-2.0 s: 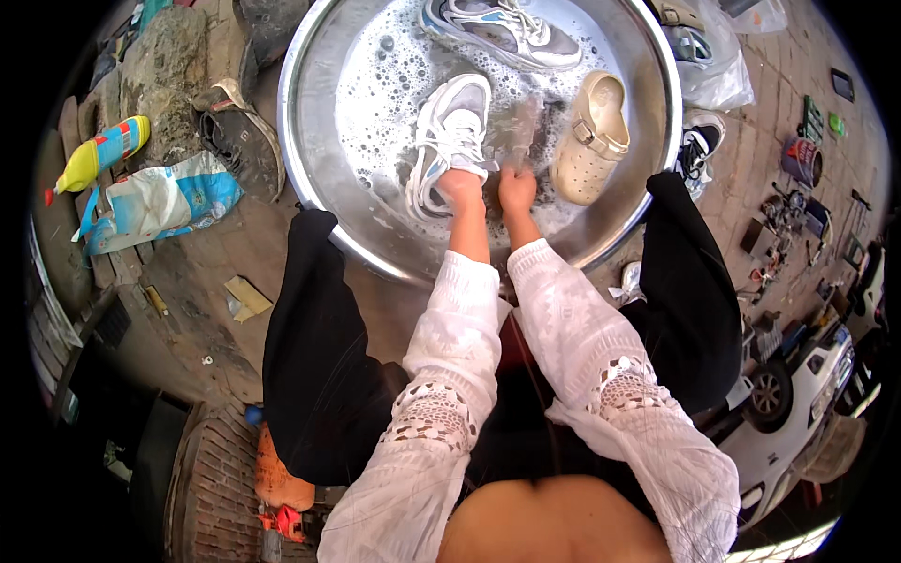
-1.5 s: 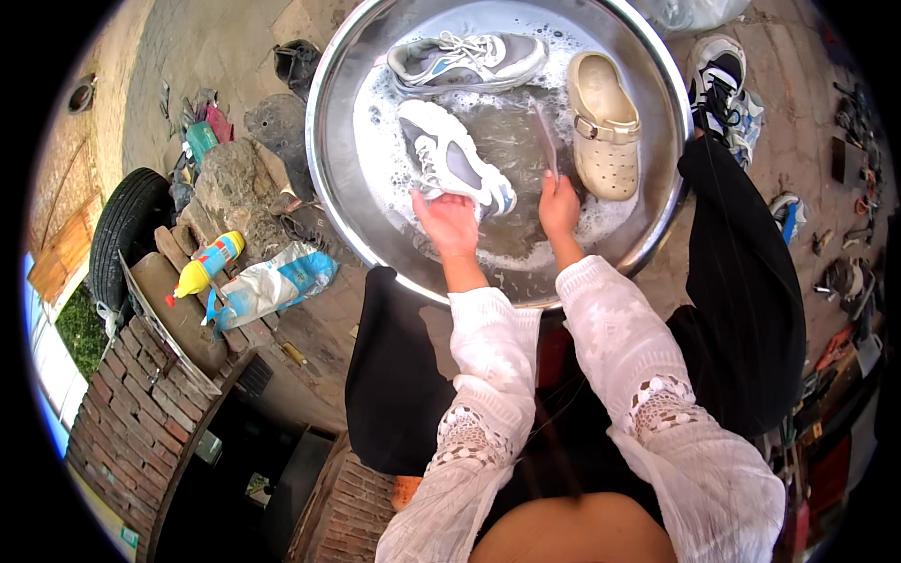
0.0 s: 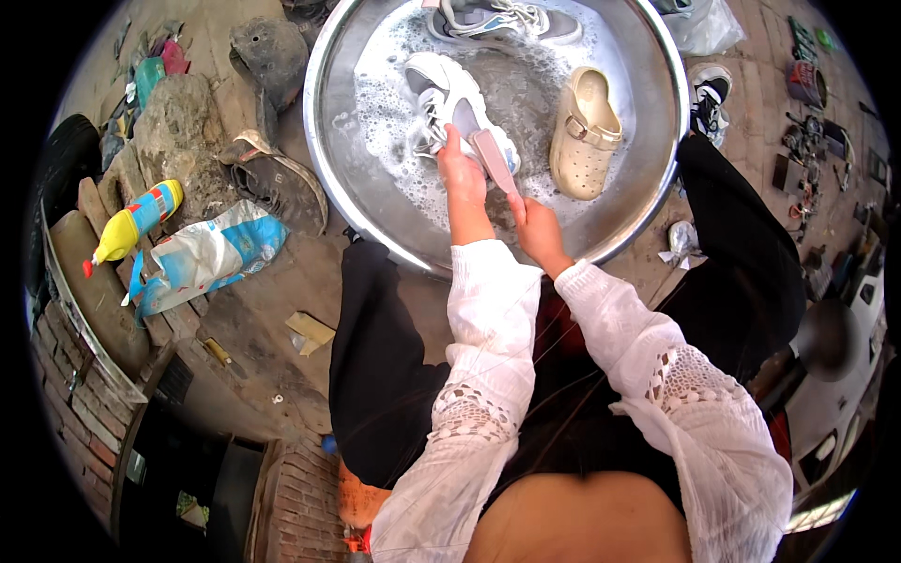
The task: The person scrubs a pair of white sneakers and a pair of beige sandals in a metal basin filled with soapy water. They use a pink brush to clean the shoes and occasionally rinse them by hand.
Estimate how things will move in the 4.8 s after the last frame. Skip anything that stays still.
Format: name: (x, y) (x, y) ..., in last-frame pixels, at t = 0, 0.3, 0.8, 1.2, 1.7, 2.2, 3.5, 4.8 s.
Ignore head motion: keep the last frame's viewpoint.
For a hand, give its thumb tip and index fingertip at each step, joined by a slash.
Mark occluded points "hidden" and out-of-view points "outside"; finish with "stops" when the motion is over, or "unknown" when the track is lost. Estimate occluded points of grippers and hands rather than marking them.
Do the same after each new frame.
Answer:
white and grey sneaker: (458, 113) (456, 103) (454, 123) (460, 137) (460, 150) (437, 142) (436, 144) (441, 150)
pink scrub brush: (497, 169) (480, 126) (448, 146) (393, 210) (386, 290) (339, 236) (502, 143) (518, 127)
left hand: (444, 125)/(453, 119) (449, 121)/(470, 116) (444, 149)/(469, 139) (477, 180)/(485, 173) (465, 188)/(472, 183) (471, 173)/(474, 168) (474, 107)/(491, 114) (473, 153)/(457, 151)
right hand: (510, 195)/(517, 215) (495, 157)/(505, 180) (477, 167)/(499, 164) (442, 268)/(442, 257) (510, 164)/(497, 165) (431, 231)/(420, 203) (512, 186)/(505, 201) (561, 168)/(564, 156)

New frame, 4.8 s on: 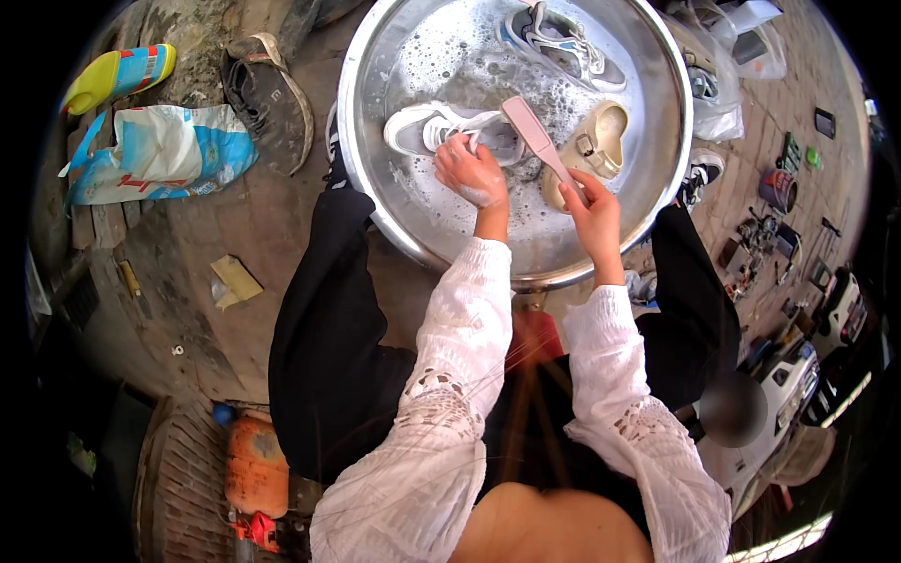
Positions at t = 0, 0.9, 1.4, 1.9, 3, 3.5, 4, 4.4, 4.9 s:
white and grey sneaker: (450, 132) (499, 105) (475, 124) (497, 134) (481, 119) (485, 142) (488, 142) (482, 135) (475, 133)
pink scrub brush: (536, 138) (510, 159) (497, 169) (534, 142) (519, 138) (533, 159) (518, 183) (512, 165) (515, 146)
left hand: (478, 147)/(466, 139) (509, 113)/(461, 91) (475, 107)/(435, 98) (477, 114)/(486, 127) (482, 108)/(437, 92) (454, 129)/(469, 127) (453, 118)/(479, 120) (450, 113)/(477, 117) (442, 104)/(463, 108)
right hand: (563, 188)/(566, 179) (512, 144)/(507, 152) (500, 165)/(499, 177) (529, 147)/(529, 146) (524, 147)/(523, 138) (548, 165)/(532, 158) (530, 205)/(524, 193) (517, 181)/(514, 165) (527, 165)/(523, 155)

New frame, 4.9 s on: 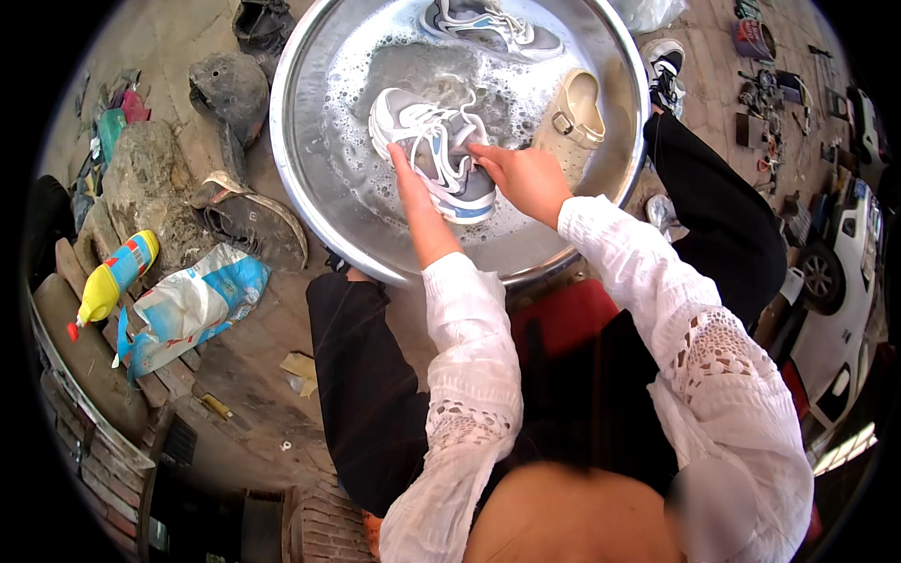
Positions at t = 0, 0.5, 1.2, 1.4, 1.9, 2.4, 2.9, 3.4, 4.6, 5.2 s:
white and grey sneaker: (432, 152) (431, 154) (414, 145) (437, 143) (486, 137) (459, 138) (441, 138) (409, 87) (434, 66) (451, 67)
pink scrub brush: (465, 149) (465, 149) (468, 157) (486, 157) (521, 141) (482, 141) (473, 157) (444, 145) (466, 165) (464, 168)
left hand: (387, 147)/(410, 135) (389, 147)/(418, 137) (419, 131)/(372, 143) (417, 136)/(420, 134) (450, 129)/(470, 131) (423, 125)/(462, 121) (399, 125)/(428, 123) (415, 136)/(375, 136) (397, 121)/(435, 92) (406, 125)/(439, 102)
right hand: (484, 161)/(477, 152) (485, 160)/(473, 145) (476, 153)/(483, 164) (494, 159)/(500, 174) (514, 129)/(506, 146) (502, 159)/(498, 151) (502, 176)/(493, 162) (448, 160)/(451, 156) (506, 190)/(495, 174) (507, 198)/(498, 181)

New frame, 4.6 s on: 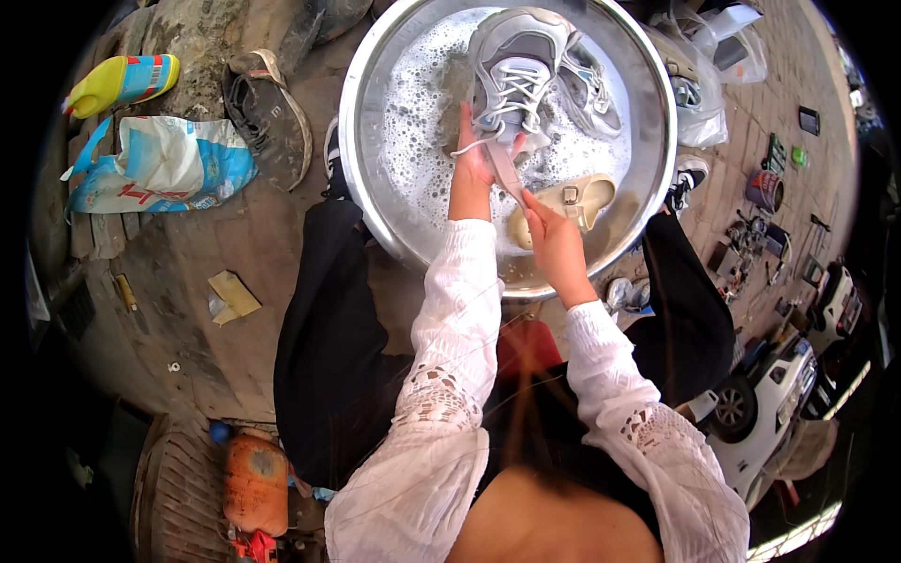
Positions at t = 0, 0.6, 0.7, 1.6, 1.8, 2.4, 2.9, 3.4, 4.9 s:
white and grey sneaker: (517, 77) (527, 87) (529, 88) (469, 93) (479, 91) (466, 75) (502, 92) (495, 106) (583, 126)
pink scrub brush: (505, 172) (499, 174) (499, 170) (486, 157) (479, 154) (485, 155) (520, 143) (498, 160) (518, 194)
left hand: (458, 104)/(502, 99) (462, 112)/(498, 109) (465, 115)/(498, 111) (439, 133)/(418, 136) (452, 121)/(421, 120) (413, 115)/(437, 92) (444, 115)/(465, 103) (467, 129)/(433, 132) (503, 116)/(534, 123)
right hand: (530, 209)/(525, 192) (524, 217)/(521, 200) (522, 211)/(520, 195) (497, 190)/(498, 177) (482, 170)/(487, 162) (501, 194)/(504, 179) (518, 163)/(521, 153) (499, 170)/(500, 175) (523, 233)/(516, 265)

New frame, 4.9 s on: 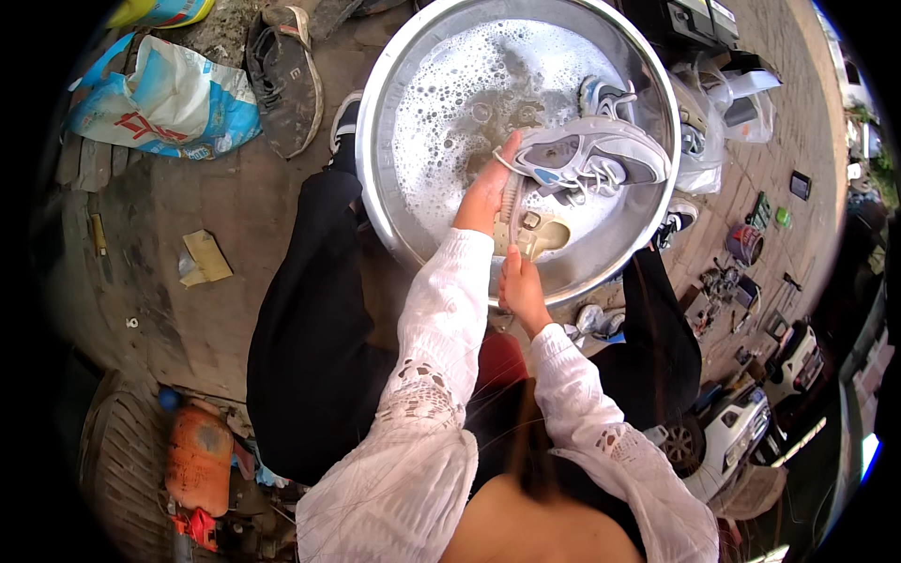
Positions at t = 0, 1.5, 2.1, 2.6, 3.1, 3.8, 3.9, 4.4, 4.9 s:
white and grey sneaker: (588, 155) (524, 121) (524, 134) (474, 110) (483, 98) (487, 121) (489, 116) (497, 99) (597, 99)
pink scrub brush: (512, 208) hidden (559, 150) (511, 164) (517, 146) (517, 167) (514, 168) (510, 156) (530, 155)
left hand: (514, 130)/(540, 143) (529, 125)/(485, 110) (536, 140)/(517, 90) (471, 125)/(434, 129) (494, 140)/(472, 128) (468, 115)/(446, 109) (466, 105)/(443, 105) (479, 86)/(452, 82) (551, 93)/(556, 88)
right hand: (511, 247)/(499, 277) (534, 150)/(527, 150) (569, 171)/(570, 152) (522, 182)/(522, 167) (540, 168)/(528, 175) (513, 175)/(519, 171) (515, 179)/(521, 174) (507, 174)/(518, 181) (591, 153)/(593, 152)

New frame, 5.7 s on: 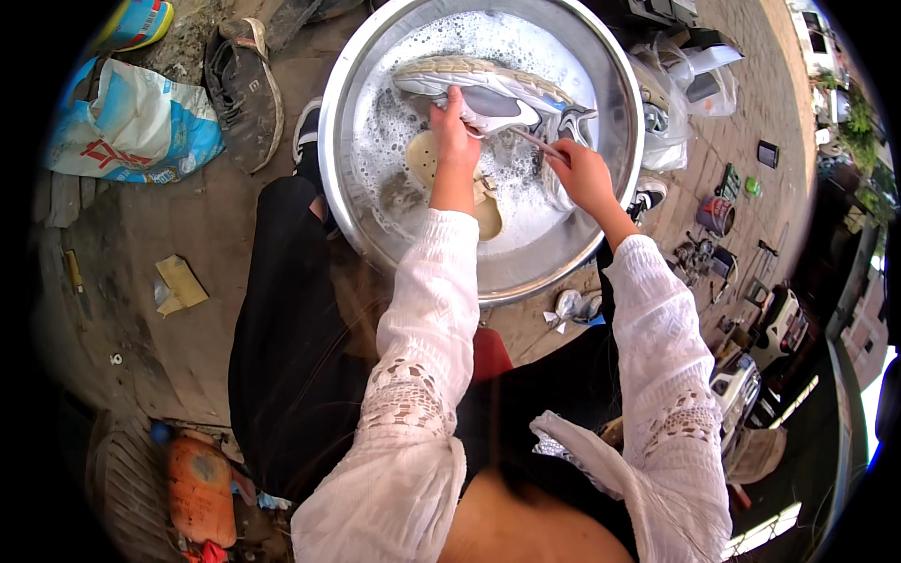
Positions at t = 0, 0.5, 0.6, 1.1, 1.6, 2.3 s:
white and grey sneaker: (486, 96) (459, 102) stops
pink scrub brush: (535, 144) (517, 135) (522, 140) (480, 151) (493, 153) (487, 146)
left hand: (456, 88)/(452, 80) (442, 103)/(435, 95) (446, 104)/(435, 95) (440, 101)/(427, 92) (441, 99)/(431, 94) (438, 100)/(432, 97)
right hand: (549, 159)/(554, 155) (466, 140)/(481, 127) (470, 136)/(483, 125) (494, 162)/(507, 148) (488, 162)/(496, 166) (482, 151)/(487, 163)

